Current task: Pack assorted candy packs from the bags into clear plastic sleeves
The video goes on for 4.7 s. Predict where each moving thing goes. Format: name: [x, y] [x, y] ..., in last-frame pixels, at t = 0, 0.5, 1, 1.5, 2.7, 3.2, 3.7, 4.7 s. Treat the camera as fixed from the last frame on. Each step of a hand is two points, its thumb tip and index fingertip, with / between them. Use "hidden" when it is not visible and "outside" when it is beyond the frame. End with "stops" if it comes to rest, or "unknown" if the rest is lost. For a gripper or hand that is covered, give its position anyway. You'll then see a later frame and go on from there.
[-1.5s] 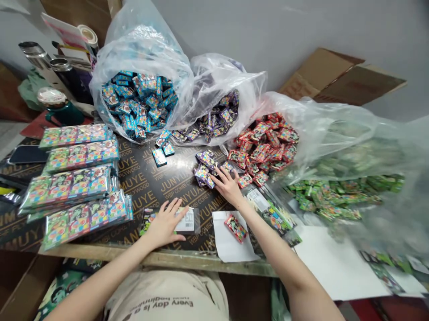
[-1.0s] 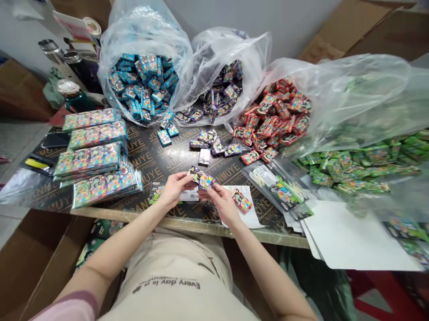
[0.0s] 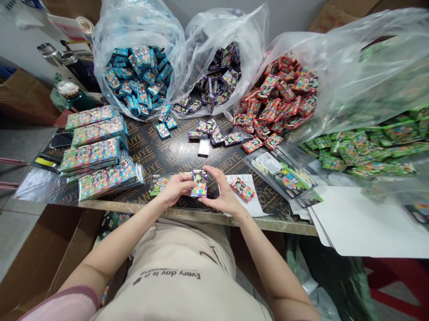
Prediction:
clear plastic sleeve with printed card: [172, 185] [177, 181] [182, 180] [173, 182] [173, 180] [169, 179] [169, 179] [194, 183]
purple candy pack: [199, 183] [211, 179] hidden hidden hidden hidden hidden hidden
red candy pack: [252, 144] [252, 144] [252, 144] [243, 146] hidden hidden hidden hidden
green candy pack: hidden hidden hidden hidden [347, 166] [220, 171] [200, 186] hidden
left hand: [199, 183]/[200, 183] [189, 193]/[193, 162] [191, 191]/[191, 157] [186, 190]/[192, 162] [187, 185]/[187, 160] [214, 174]/[215, 174] [200, 177]/[200, 177] [185, 165]/[187, 164]
right hand: [201, 196]/[204, 168] [210, 190]/[214, 167] [216, 174]/[220, 155] [235, 154]/[246, 137] [334, 165]/[362, 156] [229, 177]/[235, 160] [203, 196]/[205, 170] [206, 153]/[211, 148]

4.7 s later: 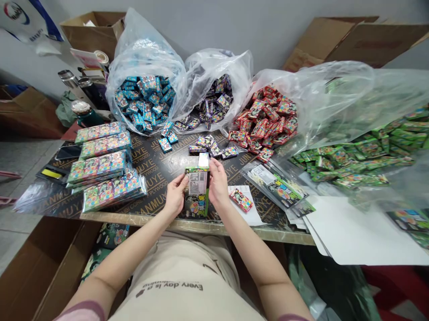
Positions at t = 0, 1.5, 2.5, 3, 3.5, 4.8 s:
clear plastic sleeve with printed card: [196, 193] [202, 199] [203, 199] [200, 200] stops
left hand: [189, 176]/[190, 175] [201, 182]/[203, 183] [200, 182]/[207, 183] [200, 184]/[199, 187] [200, 182]/[204, 179] [197, 181]/[197, 175]
right hand: [208, 164]/[211, 160] [224, 181]/[213, 179] [235, 182]/[235, 184] [200, 180]/[207, 179] [206, 172]/[206, 165] [224, 175]/[226, 169]

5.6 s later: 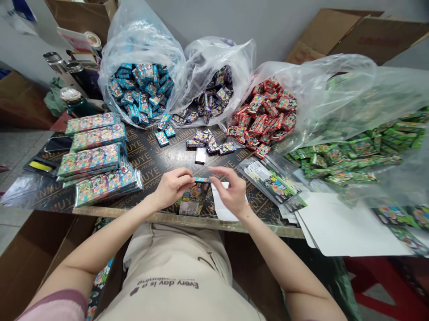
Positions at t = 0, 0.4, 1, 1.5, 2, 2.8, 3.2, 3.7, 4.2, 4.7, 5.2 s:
clear plastic sleeve with printed card: [194, 196] [192, 197] [192, 197] [128, 190] [110, 180] [102, 183] stops
clear plastic sleeve with printed card: [271, 182] [271, 182] [271, 182] [271, 182] [272, 180] [190, 212] [180, 189] [179, 203] [185, 193] [190, 181] [191, 192]
left hand: [194, 182]/[195, 184] [195, 183]/[191, 185] [195, 184]/[190, 179] [138, 205]/[146, 192] [132, 192]/[127, 174] [188, 186]/[206, 202] [178, 194]/[196, 190] [185, 206]/[195, 196] [183, 189]/[176, 202] [187, 187]/[187, 182] [183, 176]/[188, 177]
right hand: [213, 177]/[211, 173] [196, 177]/[203, 165] [192, 179]/[196, 166] [219, 168]/[218, 166] [258, 185]/[273, 171] [200, 191]/[198, 198] [195, 176]/[204, 164] [191, 201]/[187, 174] [190, 179]/[188, 177] [193, 187]/[193, 175] [203, 171]/[198, 170]

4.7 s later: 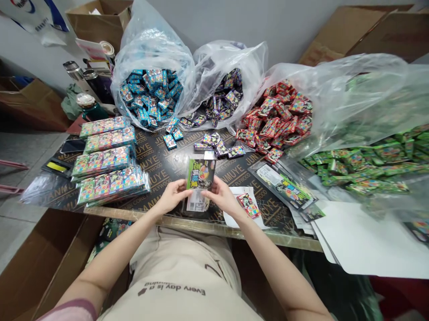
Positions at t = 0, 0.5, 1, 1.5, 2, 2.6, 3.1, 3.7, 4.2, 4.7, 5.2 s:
clear plastic sleeve with printed card: [199, 185] [200, 197] [198, 202] [198, 203] [191, 181] [184, 178] [180, 192] [183, 191] [184, 190] [179, 192] [178, 193]
blue candy pack: [170, 141] [170, 141] [170, 141] [170, 141] [170, 141] [168, 141] [188, 176] [213, 183] [209, 189] hidden hidden
purple candy pack with white back: [209, 156] [209, 156] [209, 156] [209, 156] [209, 156] [209, 156] [209, 156] [209, 156] [209, 156] [209, 162] [215, 170]
left hand: [195, 191]/[195, 186] [192, 180]/[196, 182] [196, 189]/[196, 186] [195, 192]/[196, 194] [174, 167]/[173, 168] [192, 194]/[189, 174] [185, 178]/[183, 178] [194, 205]/[197, 177] [190, 203]/[196, 173] [197, 204]/[206, 192] [193, 205]/[202, 179]
right hand: [201, 192]/[201, 179] [212, 176]/[207, 175] [211, 188]/[209, 185] [211, 196]/[207, 189] [204, 194]/[204, 181] [167, 150]/[169, 137] [184, 159]/[189, 170] [212, 192]/[213, 175] [207, 196]/[215, 165] [211, 167]/[211, 160] [215, 175]/[217, 157]

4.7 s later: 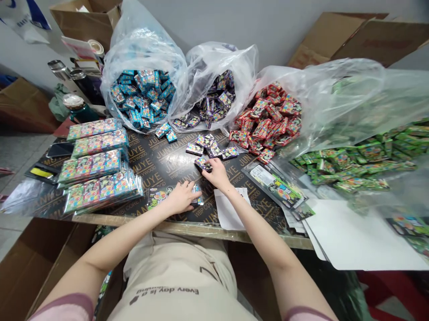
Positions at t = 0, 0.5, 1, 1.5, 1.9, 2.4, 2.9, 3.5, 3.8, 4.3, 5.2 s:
clear plastic sleeve with printed card: [173, 195] [172, 197] [174, 191] [178, 194] [173, 195] [185, 187] [181, 189] [187, 186] [183, 191] [180, 191] [184, 184]
purple candy pack with white back: [202, 164] [209, 172] [203, 188] [204, 188] hidden hidden hidden hidden hidden hidden hidden
red candy pack: [266, 155] [266, 155] [266, 155] [266, 155] [266, 157] [217, 204] [212, 179] [210, 182] hidden hidden hidden
green candy pack: hidden hidden hidden hidden hidden hidden hidden hidden hidden [305, 178] [219, 181]
left hand: [192, 207]/[200, 194] [187, 209]/[196, 182] [190, 200]/[192, 170] [192, 200]/[199, 174] [189, 203]/[200, 194] [208, 198]/[211, 193] [198, 200]/[194, 174] [191, 198]/[189, 167] [189, 199]/[195, 175] [193, 199]/[203, 191] [196, 194]/[198, 174]
right hand: [205, 169]/[204, 162] [209, 177]/[211, 159] [208, 196]/[201, 173] [217, 183]/[216, 164] [262, 159]/[265, 152] [226, 198]/[219, 196] [209, 191]/[213, 172] [212, 195]/[219, 171] [277, 170]/[297, 162] [309, 181]/[316, 174] [214, 192]/[221, 171]

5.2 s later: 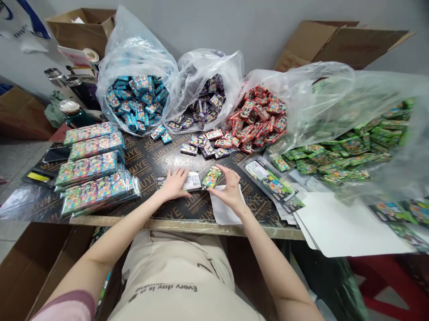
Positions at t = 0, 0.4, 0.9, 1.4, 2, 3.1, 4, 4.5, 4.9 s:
clear plastic sleeve with printed card: [180, 183] [180, 187] [184, 189] [183, 197] [185, 197] [185, 196] [183, 198] [182, 194] [178, 188]
green candy pack: [212, 177] [204, 182] hidden hidden hidden hidden hidden hidden hidden
left hand: [192, 192]/[192, 173] [187, 201]/[191, 168] [178, 175]/[181, 174] [178, 175]/[178, 173] [183, 177]/[183, 178] [185, 177]/[190, 178] [185, 182]/[182, 184] [177, 180]/[183, 172] [171, 206]/[191, 192]
right hand: [208, 188]/[213, 168] [206, 199]/[204, 165] [192, 164]/[195, 158] [193, 174]/[197, 168] [194, 175]/[194, 177] [232, 186]/[234, 189] [183, 175]/[190, 177] [221, 165]/[220, 159] [237, 187]/[236, 188]

